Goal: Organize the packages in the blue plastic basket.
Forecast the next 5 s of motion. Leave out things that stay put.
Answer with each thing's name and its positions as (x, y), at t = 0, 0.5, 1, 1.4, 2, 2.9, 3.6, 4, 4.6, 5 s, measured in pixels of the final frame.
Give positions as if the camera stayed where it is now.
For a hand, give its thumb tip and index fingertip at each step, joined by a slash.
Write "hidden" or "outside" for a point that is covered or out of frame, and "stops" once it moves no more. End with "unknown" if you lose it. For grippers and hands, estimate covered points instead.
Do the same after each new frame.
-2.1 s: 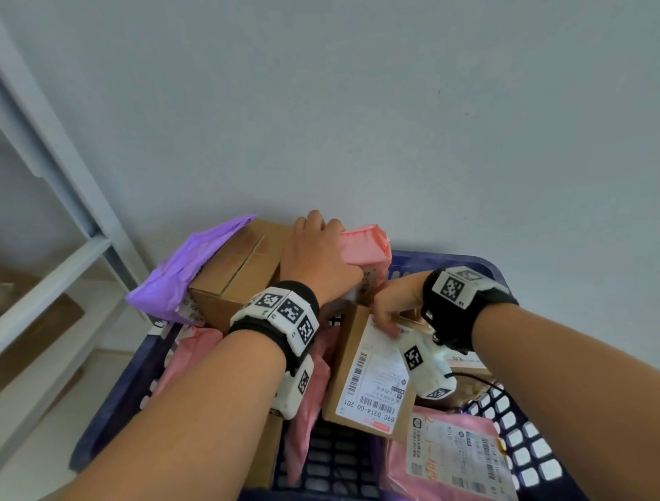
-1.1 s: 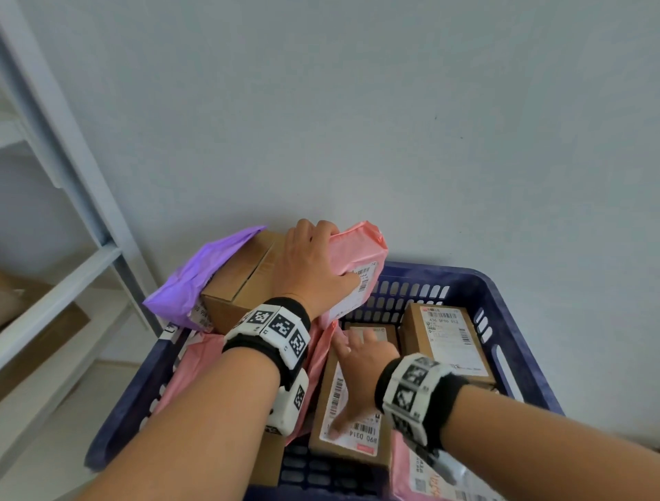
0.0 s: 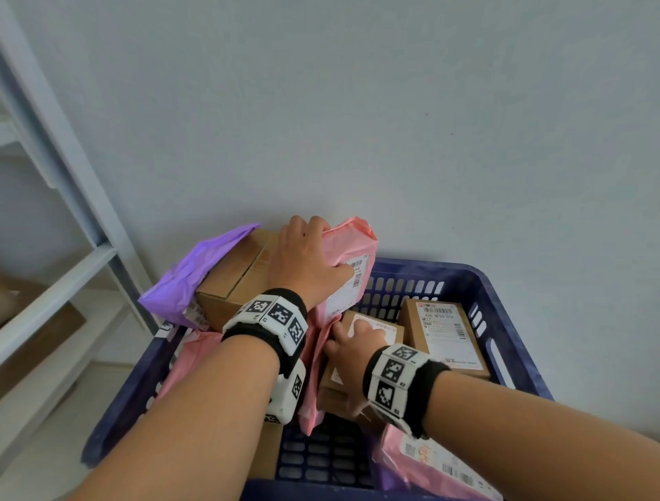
cardboard box with red-marked label: (359, 356) (360, 338) (348, 338) stops
plump pink mailer with white label: (345, 267) (345, 270) (346, 270) (345, 271) (345, 238) (318, 411) (315, 461) (319, 458) stops
purple mailer bag: (191, 277) (191, 277) (191, 277) (191, 277) (191, 277) (244, 239) (241, 241) (240, 241) (240, 238) (210, 264)
taped cardboard box with large label: (237, 277) (237, 277) (237, 277) (237, 277) (237, 277) (265, 285) (263, 285) (261, 284) (264, 284) (256, 284)
pink mailer with orange handwriting: (433, 465) (433, 465) (430, 471) (426, 464) (432, 444) stops
thin pink mailer: hidden hidden hidden hidden (289, 346) (289, 346) (289, 346) (289, 346) (289, 346) (302, 384)
left hand: (345, 265)/(327, 233) (345, 268)/(329, 235) (345, 268)/(330, 235) (346, 268)/(330, 235) (338, 227)/(310, 197) (263, 257)/(248, 240) (265, 255)/(245, 237) (266, 254)/(246, 240) (267, 252)/(247, 239) (250, 243)/(226, 256)
right hand: (353, 398)/(332, 343) (362, 376)/(348, 340) (404, 490)/(390, 458) (421, 484)/(376, 415) (358, 275)/(373, 240) (343, 460)/(328, 377) (335, 489)/(323, 431) (321, 439)/(334, 432) (338, 449)/(335, 423) (305, 363)/(329, 372)

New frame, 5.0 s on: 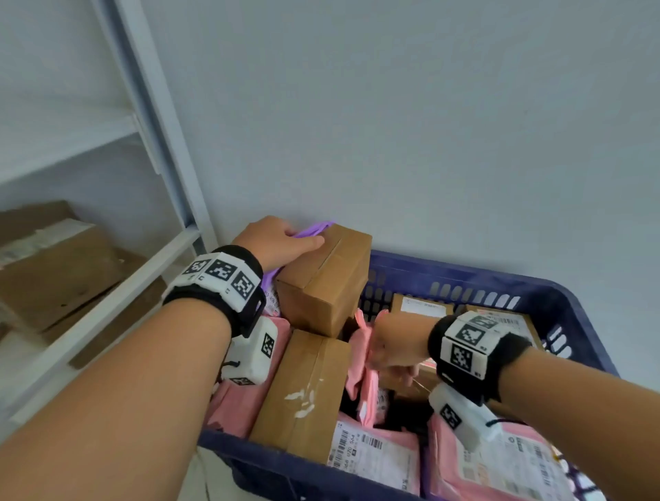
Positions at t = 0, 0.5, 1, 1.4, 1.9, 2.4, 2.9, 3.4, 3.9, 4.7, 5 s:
purple mailer bag: (289, 253) (275, 264) (286, 255) (304, 273) (325, 270) (325, 270) (340, 324) (338, 301) (349, 315) (346, 311) (344, 311)
taped cardboard box with large label: (325, 277) (317, 283) (323, 295) (362, 239) (385, 226) (405, 268) (427, 357) (385, 394) (427, 407) (388, 429) (385, 436)
left hand: (323, 237)/(298, 247) (286, 266)/(282, 269) (287, 258)/(289, 251) (304, 251)/(308, 236) (374, 173)/(366, 204) (398, 234)/(393, 227) (366, 321)/(371, 297) (344, 333)/(355, 309) (386, 347)/(365, 303) (348, 354)/(356, 294) (348, 355)/(356, 296)
right hand: (366, 361)/(390, 374) (366, 294)/(323, 255) (348, 292)/(304, 250) (386, 276)/(380, 197) (394, 266)/(407, 190) (408, 317)/(403, 199) (440, 395)/(414, 275) (404, 435)/(382, 302) (447, 457)/(401, 327) (389, 474)/(340, 368) (392, 487)/(350, 376)

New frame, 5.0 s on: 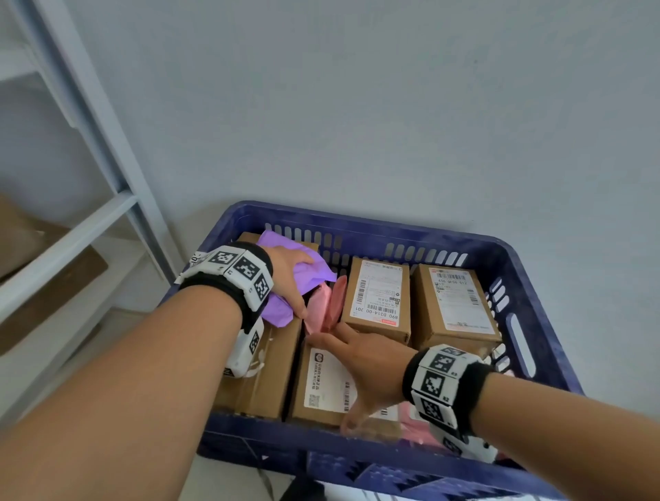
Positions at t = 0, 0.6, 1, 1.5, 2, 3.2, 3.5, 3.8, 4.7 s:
purple mailer bag: (296, 273) (294, 265) (260, 215) (368, 253) (427, 336) stops
thin pink mailer: (336, 302) (335, 311) (328, 322) (330, 318) (333, 312) (372, 255) (438, 292) (408, 297) (383, 286)
flat pink mailer with white strip: (319, 308) (319, 308) (319, 308) (319, 308) (319, 308) (319, 308) (319, 308) (319, 308) (345, 254)
left hand: (303, 317)/(312, 260) (295, 289)/(299, 261) (253, 211)/(256, 217) (384, 244)/(377, 241) (301, 239)/(302, 243) (324, 243)/(329, 241) (357, 256)/(358, 255) (330, 241)/(332, 242) (308, 254)/(306, 257)
right hand: (347, 435)/(306, 338) (334, 321)/(342, 328) (325, 283)/(314, 268) (405, 234)/(402, 226) (366, 277)/(346, 272) (409, 223)/(399, 218) (504, 307)/(472, 286) (396, 262)/(384, 261) (390, 207)/(363, 198)

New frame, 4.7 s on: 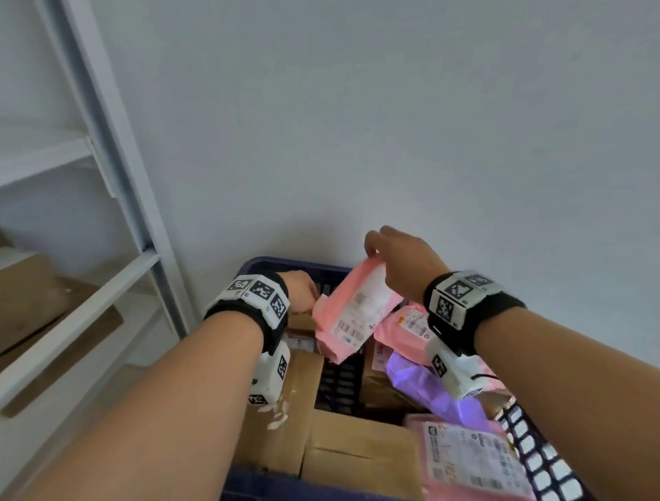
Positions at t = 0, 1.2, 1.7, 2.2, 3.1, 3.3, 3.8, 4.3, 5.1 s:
taped cardboard box with large label: (361, 452) (341, 454) (355, 443) (360, 434) stops
flat pink mailer with white strip: (356, 308) (472, 335) stops
cardboard box with blue-marked label: (304, 322) (304, 322) (304, 322) (293, 322) (298, 275) (295, 241) (275, 256) (277, 254) (241, 205)
small cardboard box with white label: hidden hidden hidden hidden (292, 338) (292, 338) (280, 338) (285, 335) (319, 292)
left hand: (319, 307)/(316, 309) (286, 321)/(285, 326) (279, 326)/(283, 321) (287, 306)/(297, 291) (299, 247)/(306, 231) (288, 211)/(294, 220) (268, 227)/(279, 233) (270, 229)/(287, 224) (219, 183)/(240, 190)
right hand: (393, 263)/(369, 255) (349, 487)/(316, 386) (352, 415)/(347, 399) (332, 336)/(335, 337) (343, 336)/(337, 321) (338, 338)/(334, 315) (312, 358)/(301, 334) (299, 353)/(307, 321) (361, 266)/(353, 299)

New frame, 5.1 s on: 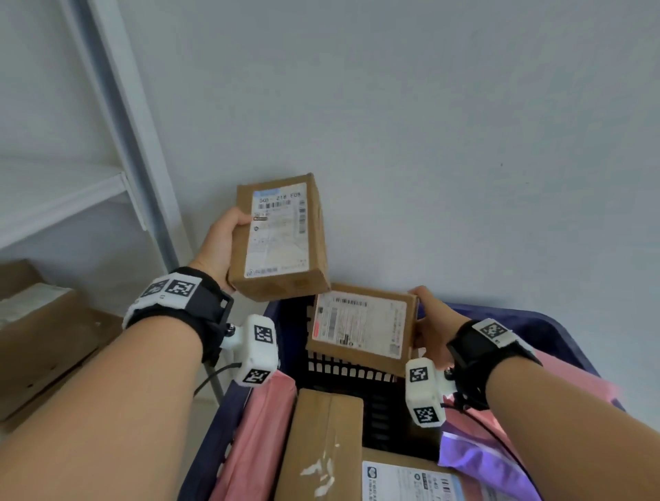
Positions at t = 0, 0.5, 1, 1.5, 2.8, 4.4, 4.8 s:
cardboard box with blue-marked label: (278, 238) (317, 261) (301, 260) (293, 279) (317, 359) (326, 367) (326, 367)
small cardboard box with white label: (362, 327) (361, 310) (331, 347) (314, 364) hidden hidden hidden
cardboard box with torn label scraps: (322, 451) (322, 451) (322, 451) (322, 451) (322, 451) (374, 358) (396, 336)
long plump pink mailer: (256, 439) (256, 439) (256, 439) (256, 439) (256, 439) (280, 464) (292, 403)
left hand: (256, 216)/(277, 222) (298, 232)/(317, 251) (279, 232)/(298, 245) (274, 249)/(290, 264) (286, 313)/(290, 294) (311, 428)/(285, 396) (314, 351)/(288, 333)
right hand: (400, 295)/(392, 330) (371, 284)/(378, 310) (347, 326)/(360, 338) (348, 360)/(351, 364) (343, 356)/(341, 358) (381, 309)/(397, 320) (394, 290)/(408, 287)

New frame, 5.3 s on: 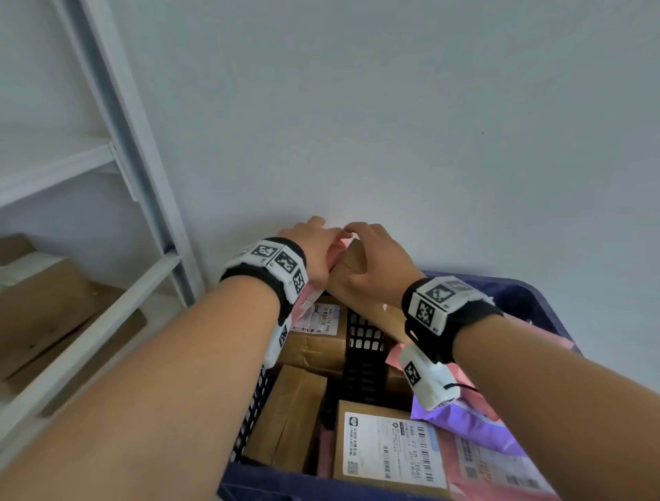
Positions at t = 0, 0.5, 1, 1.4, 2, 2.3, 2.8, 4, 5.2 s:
cardboard box with torn label scraps: (366, 289) (362, 316) (375, 297) (376, 296) (376, 298) stops
long plump pink mailer: (312, 287) (302, 299) (314, 280) (315, 282) stops
narrow taped cardboard box: (287, 416) (287, 416) (275, 424) (265, 403) (265, 403) (265, 403) (283, 424) (276, 429) (275, 420)
left hand: (326, 284)/(347, 233) (336, 286)/(341, 259) (345, 279)/(353, 249) (346, 280)/(355, 249) (345, 282)/(354, 248) (343, 283)/(353, 250) (341, 283)/(353, 250) stops
right hand: (348, 274)/(346, 229) (328, 262)/(331, 257) (294, 408)/(264, 390) (321, 421)/(331, 412) (321, 430)/(319, 422) (309, 399)/(309, 398) (294, 410)/(268, 395) (318, 412)/(270, 389) (306, 414)/(266, 395)

